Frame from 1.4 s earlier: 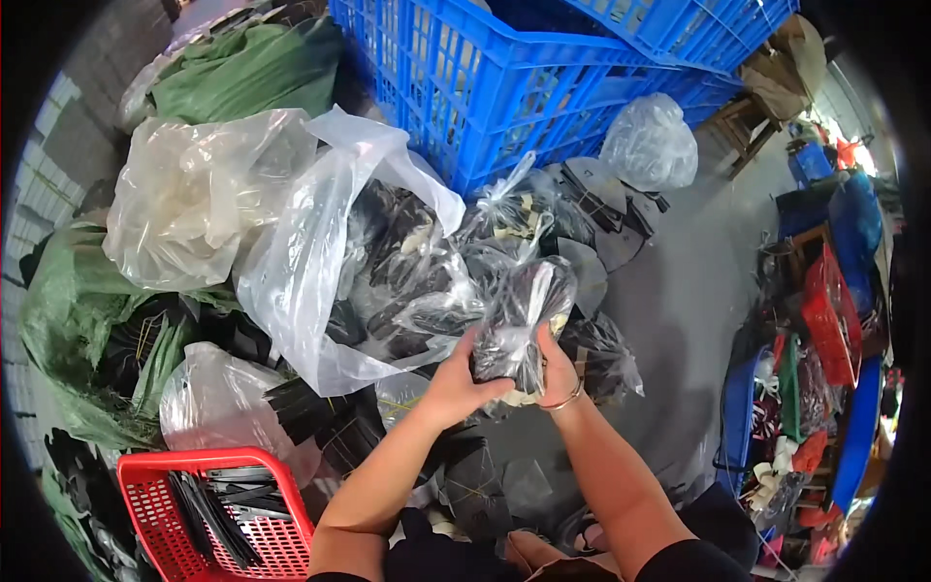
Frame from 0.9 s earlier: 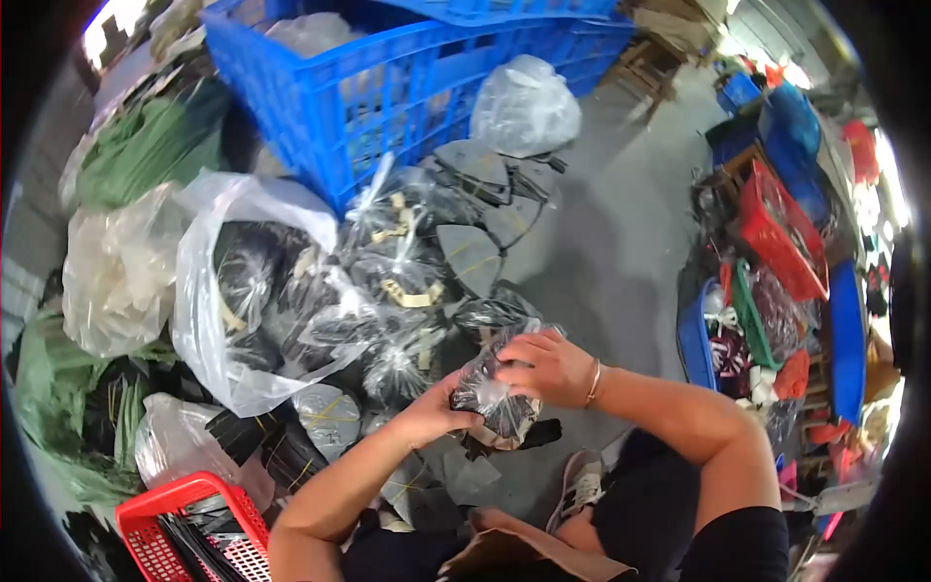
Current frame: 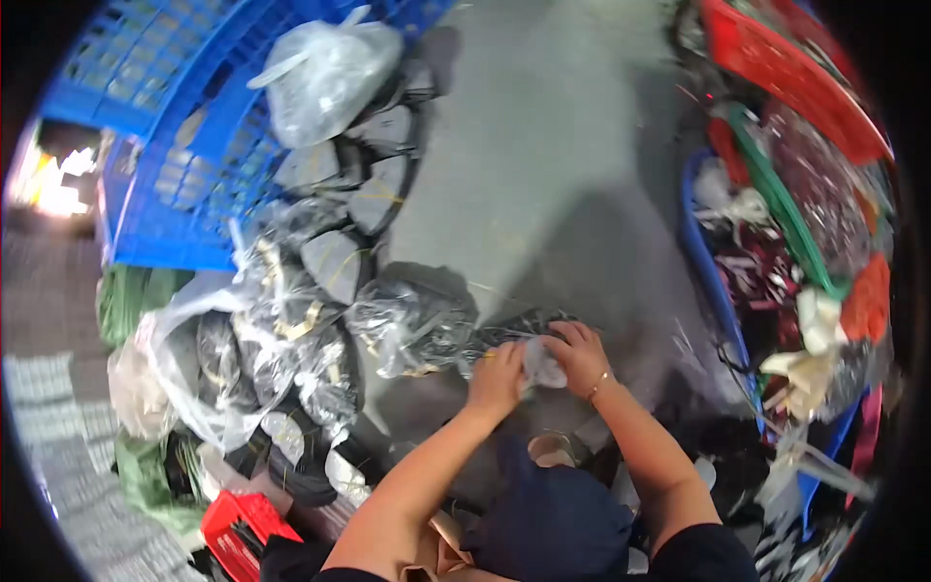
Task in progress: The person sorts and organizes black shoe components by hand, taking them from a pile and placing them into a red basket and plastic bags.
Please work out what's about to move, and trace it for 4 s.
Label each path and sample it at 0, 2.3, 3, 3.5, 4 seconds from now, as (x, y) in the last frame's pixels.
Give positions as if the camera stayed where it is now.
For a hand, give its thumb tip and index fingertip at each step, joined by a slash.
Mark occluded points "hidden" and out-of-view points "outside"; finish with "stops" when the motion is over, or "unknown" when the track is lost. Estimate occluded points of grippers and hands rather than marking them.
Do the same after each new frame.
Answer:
small clear bag of black strips: (521, 346) (534, 346) (551, 320) (536, 327) (560, 336)
left hand: (523, 375)/(522, 354) (412, 494)/(427, 470) (526, 374)/(535, 345) (527, 383)/(532, 378) (527, 343)/(534, 316)
right hand: (563, 352)/(548, 341) outside (609, 306)/(606, 287) (563, 338)/(556, 320) (604, 335)/(597, 300)

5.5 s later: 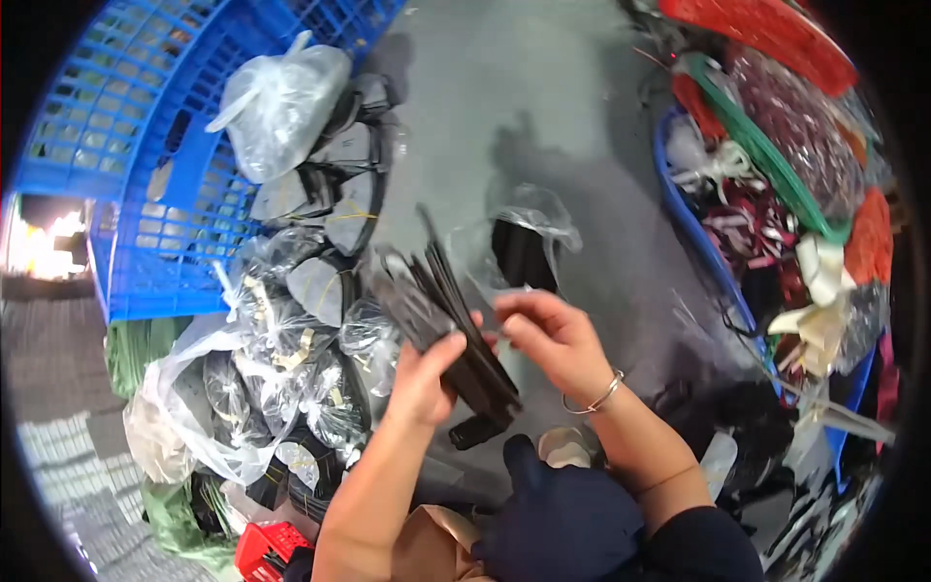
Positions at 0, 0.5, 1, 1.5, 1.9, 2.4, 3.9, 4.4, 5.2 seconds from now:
bundle of long black strips: (448, 327) (517, 378) (484, 380) (493, 386) stops
bunch of flat black strips: hidden hidden (559, 359) (568, 335) (573, 349) stops
left hand: (458, 335)/(465, 315) (535, 396)/(533, 380) (502, 389)/(501, 385) (509, 398)/(508, 393) (498, 396)/(497, 391) (503, 398)/(503, 389) (509, 395)/(508, 385) (503, 397)/(499, 386) (502, 390)/(500, 383)
right hand: (509, 328)/(498, 313) (551, 385)/(544, 379) (561, 362)/(560, 360) (526, 383)/(524, 382) (562, 364)/(578, 349) (515, 403)/(514, 392) stops

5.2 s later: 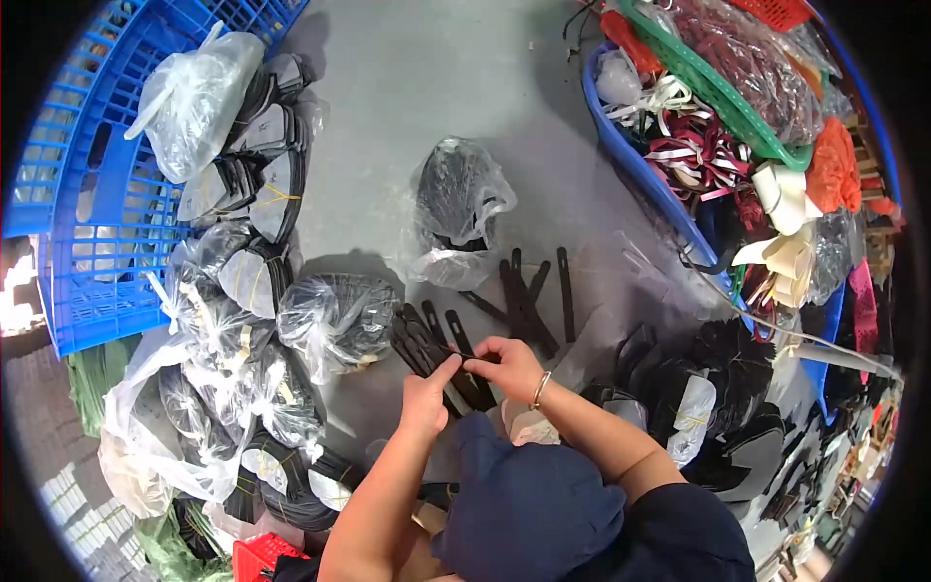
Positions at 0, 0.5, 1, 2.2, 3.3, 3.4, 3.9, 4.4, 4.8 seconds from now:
right hand: (468, 367)/(474, 360) (499, 333)/(515, 316) (467, 369)/(470, 372) (510, 350)/(516, 351) (481, 368)/(490, 371) (495, 359)/(503, 362) (477, 371)/(484, 351) (474, 372)/(477, 368) (520, 330)/(533, 313)

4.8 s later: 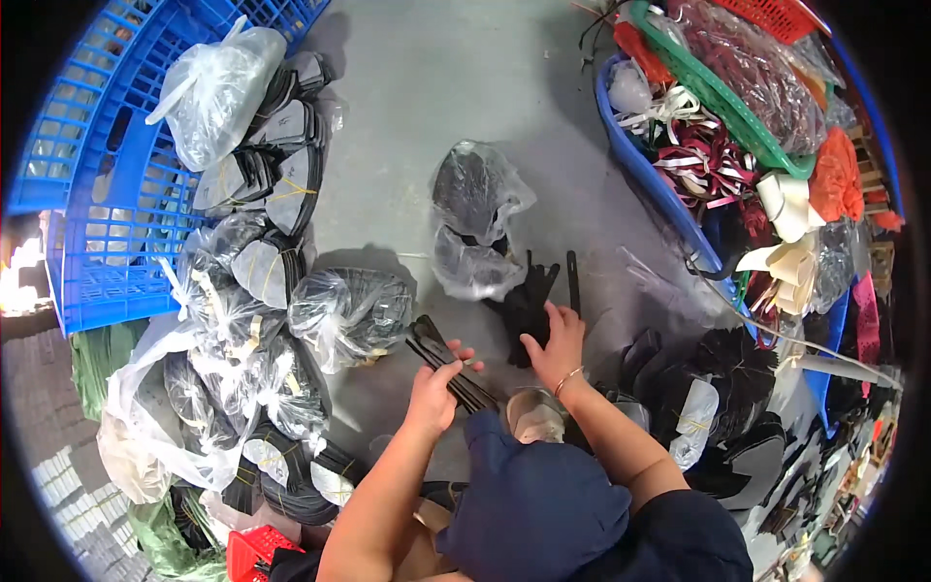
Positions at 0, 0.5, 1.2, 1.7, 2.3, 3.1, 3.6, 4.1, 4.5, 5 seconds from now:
small clear bag of black strips: (479, 218) (479, 218) (479, 218) (479, 218) (479, 218) (479, 218) (474, 239) (432, 191) (444, 179) (378, 272)
bundle of long black strips: (445, 364) (456, 363) (451, 366) (454, 367) (427, 375) (403, 372) (455, 267) (437, 186) hidden hidden
left hand: (458, 361)/(456, 343) (470, 362)/(468, 358) (468, 364)/(466, 357) (467, 364)/(467, 349) (433, 357)/(433, 350) (403, 344)/(406, 337) (477, 283)/(465, 282) (453, 221)/(433, 183) (291, 296)/(301, 277) (347, 183)/(360, 160)
right hand: (529, 330)/(543, 315) (478, 374)/(484, 363) (487, 362)/(486, 363) (478, 378)/(483, 363) (511, 353)/(514, 353) (529, 270)/(523, 254) (471, 163)/(459, 153) (435, 103)/(390, 91) (452, 53)/(429, 39) (321, 181)/(298, 172)

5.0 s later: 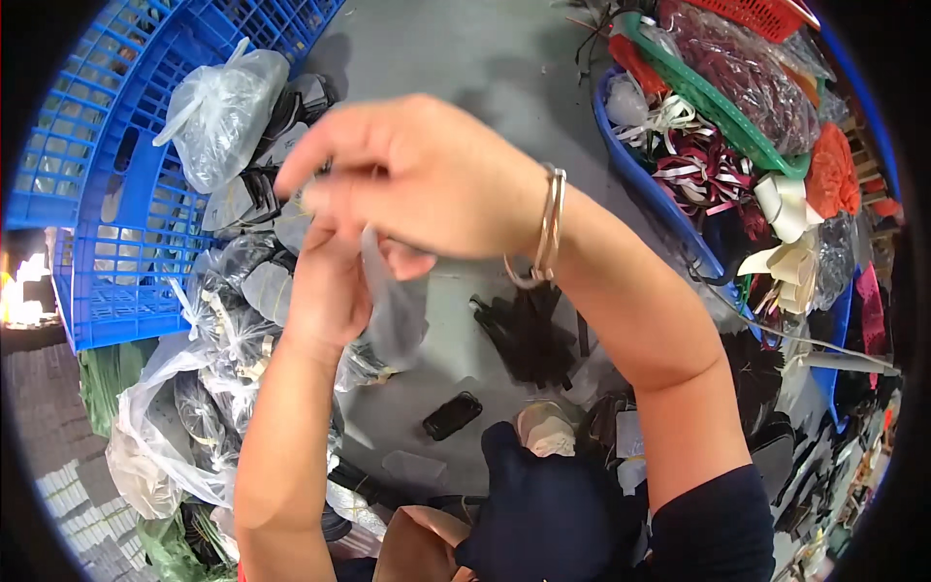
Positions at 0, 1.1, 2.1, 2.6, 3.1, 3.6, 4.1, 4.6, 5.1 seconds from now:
small clear bag of black strips: (393, 298) (443, 332) (424, 247) (431, 290) (414, 333) (445, 384) (356, 261) (336, 296) (227, 404)
bunch of flat black strips: (527, 338) (527, 338) (527, 338) (527, 338) (527, 338) (527, 338) (533, 329) (508, 313) (527, 298)
left hand: (356, 208)/(368, 184) (377, 282)/(392, 255) (314, 309)/(321, 302) (367, 251)/(378, 237) (384, 334)/(356, 290) (416, 367)/(400, 332) (310, 261)/(298, 246) (275, 304)/(265, 293) (184, 428)/(173, 420)
right hand: (333, 209)/(309, 199) (400, 278)/(411, 265) (468, 223)/(474, 217) (385, 232)/(377, 218) (420, 334)/(401, 324) (433, 321)/(431, 298) (540, 290)/(591, 263) (522, 345)/(535, 296) (546, 317)/(550, 295)

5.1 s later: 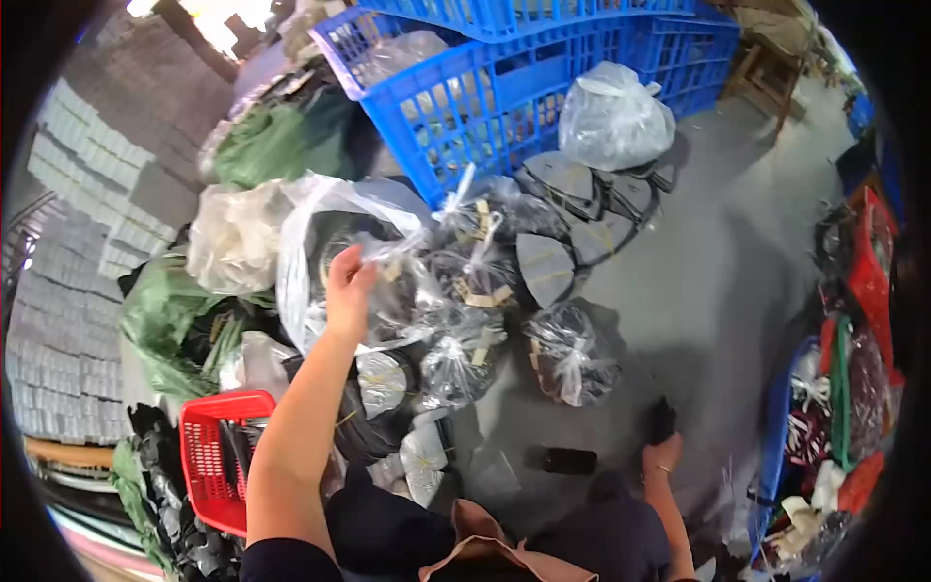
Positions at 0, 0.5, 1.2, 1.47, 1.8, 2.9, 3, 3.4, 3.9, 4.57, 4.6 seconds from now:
bunch of flat black strips: (659, 423) (653, 374) (255, 429) (223, 438) (228, 438) (292, 475) (292, 475) (292, 475) hidden hidden hidden
large translucent white plastic bag: (337, 255) (337, 255) (337, 255) (337, 255) (337, 255) (329, 271) (320, 269) (339, 271) (346, 269) (370, 272) (369, 273)
knotted clear bag of black parts: hidden hidden hidden hidden hidden hidden hidden (367, 285) (398, 304) hidden hidden
clear bag of stacked black parts: hidden hidden hidden hidden hidden hidden hidden (387, 248) (387, 248) (413, 273) (409, 273)
left hand: (369, 267)/(359, 250) (431, 345)/(428, 323) (267, 414)/(267, 412) (222, 422)/(229, 422) (232, 423)/(238, 417) (289, 393)/(279, 359) (334, 344)/(339, 323) (330, 363)/(315, 351) (316, 267)/(311, 258) (323, 282)/(323, 276) (308, 270)/(311, 262)
right hand: (654, 446)/(668, 434) (641, 380)/(647, 366) (313, 458)/(310, 433) (277, 462)/(290, 453) (241, 419)/(251, 404) (394, 350)/(400, 340) (383, 344)/(387, 331) (389, 290)/(388, 285) (370, 223)/(354, 195) (386, 315)/(373, 302) (389, 315)/(373, 302)

